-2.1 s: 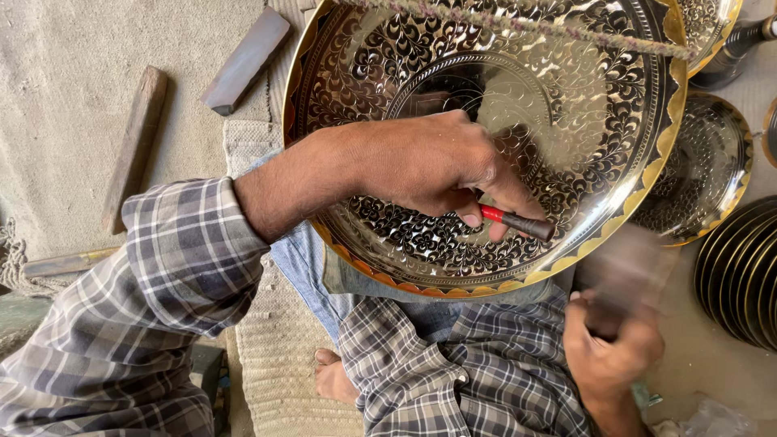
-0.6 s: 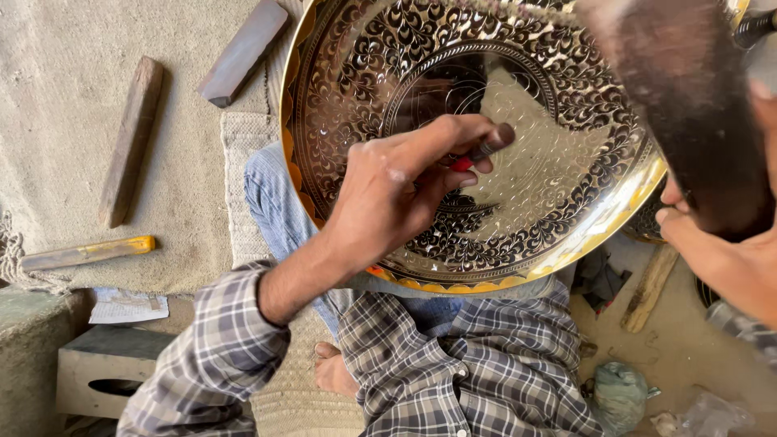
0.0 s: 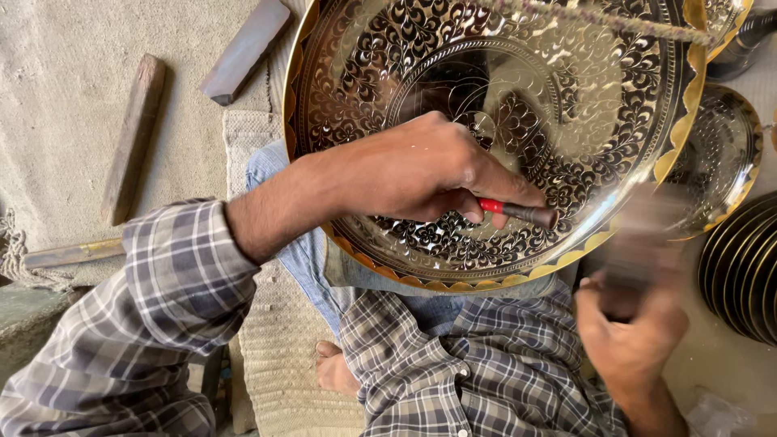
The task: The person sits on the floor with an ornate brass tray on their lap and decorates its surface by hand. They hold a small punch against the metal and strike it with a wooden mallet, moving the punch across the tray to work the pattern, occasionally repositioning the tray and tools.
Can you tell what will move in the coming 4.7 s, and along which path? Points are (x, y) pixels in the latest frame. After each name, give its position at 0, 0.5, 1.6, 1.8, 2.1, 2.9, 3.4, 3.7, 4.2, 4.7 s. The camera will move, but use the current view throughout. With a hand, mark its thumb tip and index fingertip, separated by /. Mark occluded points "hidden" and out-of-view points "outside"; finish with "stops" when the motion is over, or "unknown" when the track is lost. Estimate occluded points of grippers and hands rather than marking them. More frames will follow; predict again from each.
large ornate brass tray: (486, 112) (486, 112) (486, 112) (486, 112) (486, 112) (486, 112) (486, 112) (472, 115) (466, 112) (464, 117)
metal punch with red band: (505, 209) (514, 219) (500, 178) (450, 146) (448, 154) (508, 204) (233, 64) (279, 33) (301, 186) (259, 121)
dark wooden mallet stick: (639, 252) (593, 269) (608, 226) (631, 200) (756, 157) (699, 236) (578, 286) (613, 240) (592, 258) (592, 258)
left hand: (490, 213)/(548, 203) (495, 223)/(554, 220) (492, 181)/(537, 168) (462, 162)/(457, 117) (452, 172)/(446, 132) (469, 186)/(537, 192) (259, 61)/(256, 33) (300, 39)/(282, 57) (310, 174)/(312, 197) (277, 104)/(269, 152)
right hand: (592, 280)/(635, 253) (565, 290)/(629, 278) (591, 287)/(651, 237) (632, 251)/(690, 212) (665, 206)/(694, 189) (618, 272)/(719, 228) (558, 267)/(568, 251) (612, 250)/(613, 212) (654, 56)/outside (647, 82)/outside

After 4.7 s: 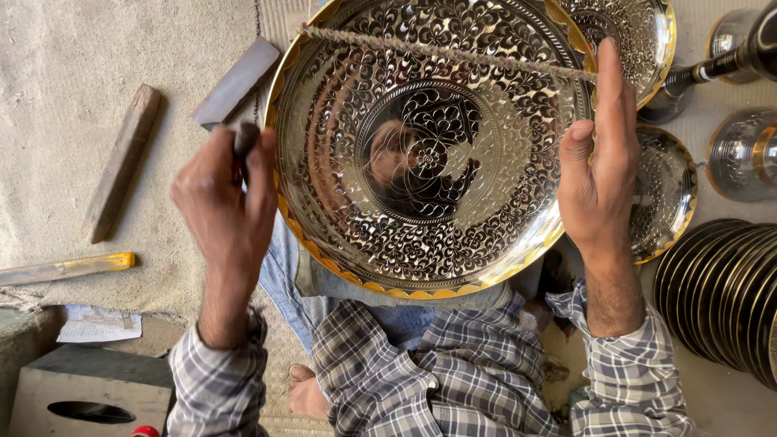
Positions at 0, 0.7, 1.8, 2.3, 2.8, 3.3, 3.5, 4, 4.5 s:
metal punch with red band: (244, 146) (267, 199) (453, 126) (464, 130) (465, 132) (486, 147) (501, 147) (471, 134) (479, 144)
dark wooden mallet stick: (549, 277) (549, 277) (647, 252) (717, 222) (736, 130) (611, 129) (623, 129) (630, 113) (607, 127)
left hand: (262, 131)/(252, 174) (279, 175)/(279, 216) (466, 148)/(461, 100) (469, 146)/(461, 92) (463, 146)/(467, 101) (489, 155)/(506, 124) (490, 167)/(520, 112) (476, 153)/(471, 104) (478, 158)/(485, 117)
right hand: (582, 120)/(611, 55) (597, 121)/(624, 53) (581, 269)/(599, 239) (656, 228)/(666, 233) (671, 180)/(694, 198) (676, 181)/(664, 114) (661, 204)/(673, 129) (671, 194)/(684, 141) (674, 190)/(671, 158)

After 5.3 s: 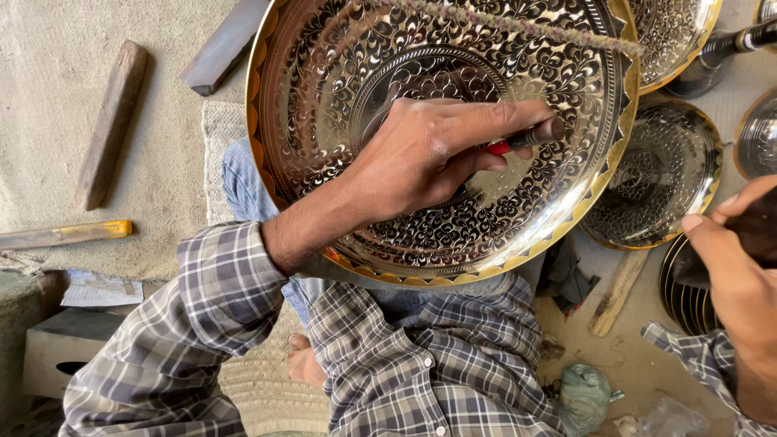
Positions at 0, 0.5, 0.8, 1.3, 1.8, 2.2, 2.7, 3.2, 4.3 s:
metal punch with red band: (516, 141) (534, 165) (526, 198) (496, 126) (474, 127) (443, 127) (525, 165) (526, 195) (516, 160)
dark wooden mallet stick: (747, 237) (673, 188) (654, 235) (659, 161) (641, 89) (575, 71) (646, 199) (678, 312) (705, 161)
left hand: (502, 160)/(544, 108) (509, 178)/(568, 146) (498, 204)/(564, 193) (491, 141)/(515, 88) (472, 131)/(482, 102) (452, 136)/(436, 107) (495, 168)/(554, 144) (498, 206)/(570, 192) (497, 174)/(549, 137)
right hand: (696, 227)/(719, 238) (629, 245)/(744, 206) (600, 259)/(691, 253) (646, 219)/(714, 184) (655, 164)/(663, 142) (667, 130)/(641, 55) (586, 244)/(663, 195) (605, 285)/(732, 305) (654, 229)/(697, 185)

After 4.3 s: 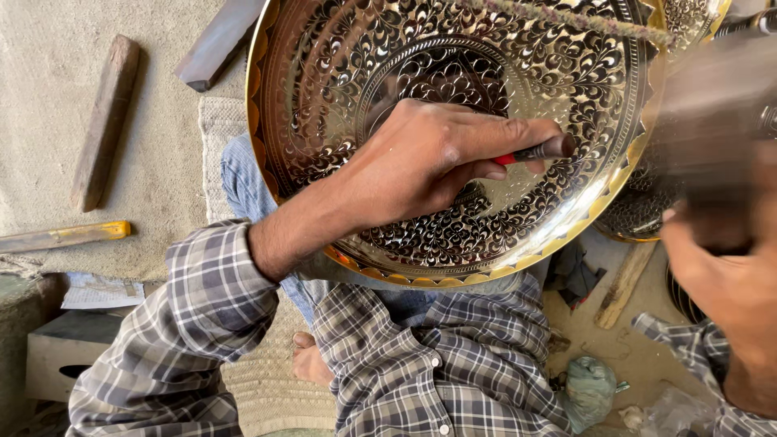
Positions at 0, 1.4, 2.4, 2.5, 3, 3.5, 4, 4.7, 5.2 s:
metal punch with red band: (524, 154) (537, 149) (501, 119) (478, 116) (468, 133) (449, 143) (526, 139) (542, 186) (546, 163)
dark wooden mallet stick: (716, 152) (655, 138) (707, 170) (661, 147) (701, 68) (583, 91) (694, 120) (641, 218) (703, 252)
left hand: (504, 169)/(560, 130) (515, 170)/(568, 120) (499, 136)/(518, 87) (482, 139)/(494, 85) (473, 139)/(478, 105) (455, 147)/(444, 122) (525, 157)/(557, 105) (523, 189)/(586, 176) (506, 168)/(588, 150)
right hand: (662, 221)/(708, 176) (642, 221)/(705, 175) (630, 221)/(734, 168) (652, 208)/(726, 159) (666, 142)/(686, 120) (650, 73)/(634, 83) (682, 190)/(724, 146) (615, 248)/(712, 233) (644, 237)/(721, 208)

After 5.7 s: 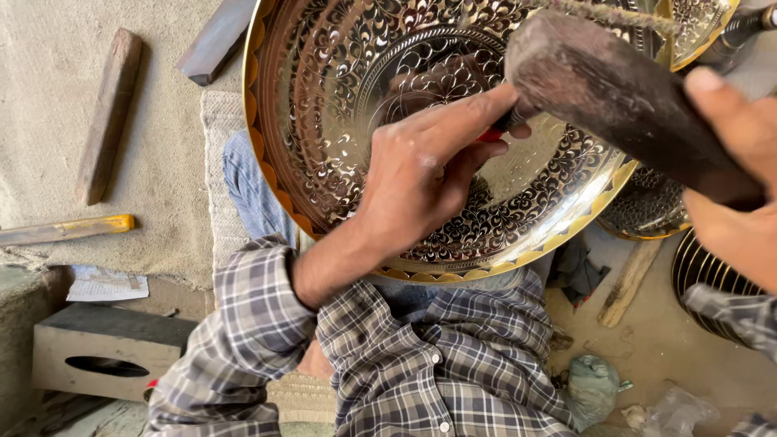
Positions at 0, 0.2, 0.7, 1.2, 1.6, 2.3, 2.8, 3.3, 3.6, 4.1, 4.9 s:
metal punch with red band: (500, 126) (471, 130) (418, 118) (435, 128) (442, 136) (517, 176) (515, 213) (494, 147) (486, 146) (424, 143) (427, 150)
dark wooden mallet stick: (631, 107) (608, 96) (742, 157) (730, 108) (737, 89) (667, 219) (682, 262) (730, 174) (713, 105) (562, 100) (559, 99)
left hand: (488, 139)/(513, 93) (481, 134)/(483, 98) (443, 140)/(419, 94) (451, 147)/(432, 100) (453, 153)/(436, 110) (495, 186)/(551, 154) (484, 210)/(553, 208) (481, 168)/(508, 124) (467, 161)/(500, 121) (434, 154)/(418, 102) (443, 157)/(419, 125)
right hand: (688, 172)/(695, 98) (690, 154)/(681, 63) (677, 234)/(660, 150) (659, 192)/(676, 199) (695, 176)/(722, 142) (613, 260)/(714, 221) (587, 272)/(686, 258) (645, 234)/(701, 205) (646, 197)/(672, 156) (662, 148)/(613, 72) (672, 131)/(600, 60)

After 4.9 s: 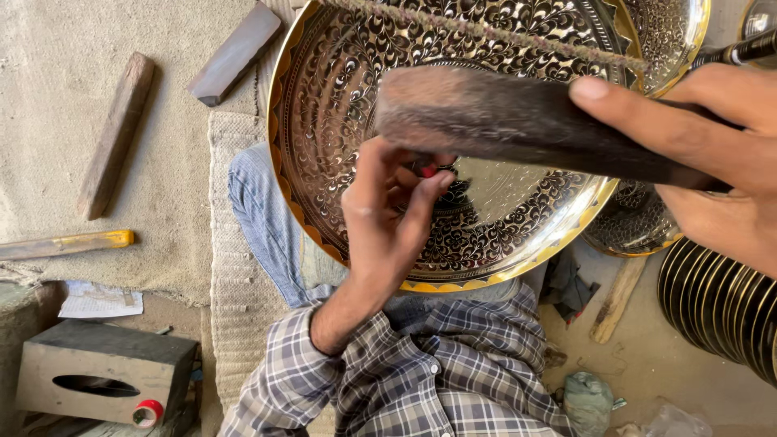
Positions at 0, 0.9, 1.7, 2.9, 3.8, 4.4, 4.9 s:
metal punch with red band: (425, 169) (425, 178) (409, 175) (475, 179) (435, 179) (416, 181) (439, 186)
dark wooden mallet stick: (546, 124) (550, 131) (537, 105) (635, 132) (544, 131) (529, 130) (551, 140)
left hand: (440, 176)/(418, 146) (432, 180)/(426, 149) (429, 182)/(402, 158) (470, 186)/(491, 153) (440, 189)/(433, 165) (441, 188)/(409, 173) (454, 187)/(430, 174)
right hand: (649, 154)/(582, 90) (642, 179)/(600, 95) (678, 137)/(599, 72) (655, 207)/(688, 100) (653, 192)/(611, 111) (677, 151)/(576, 106) (709, 165)/(612, 115)

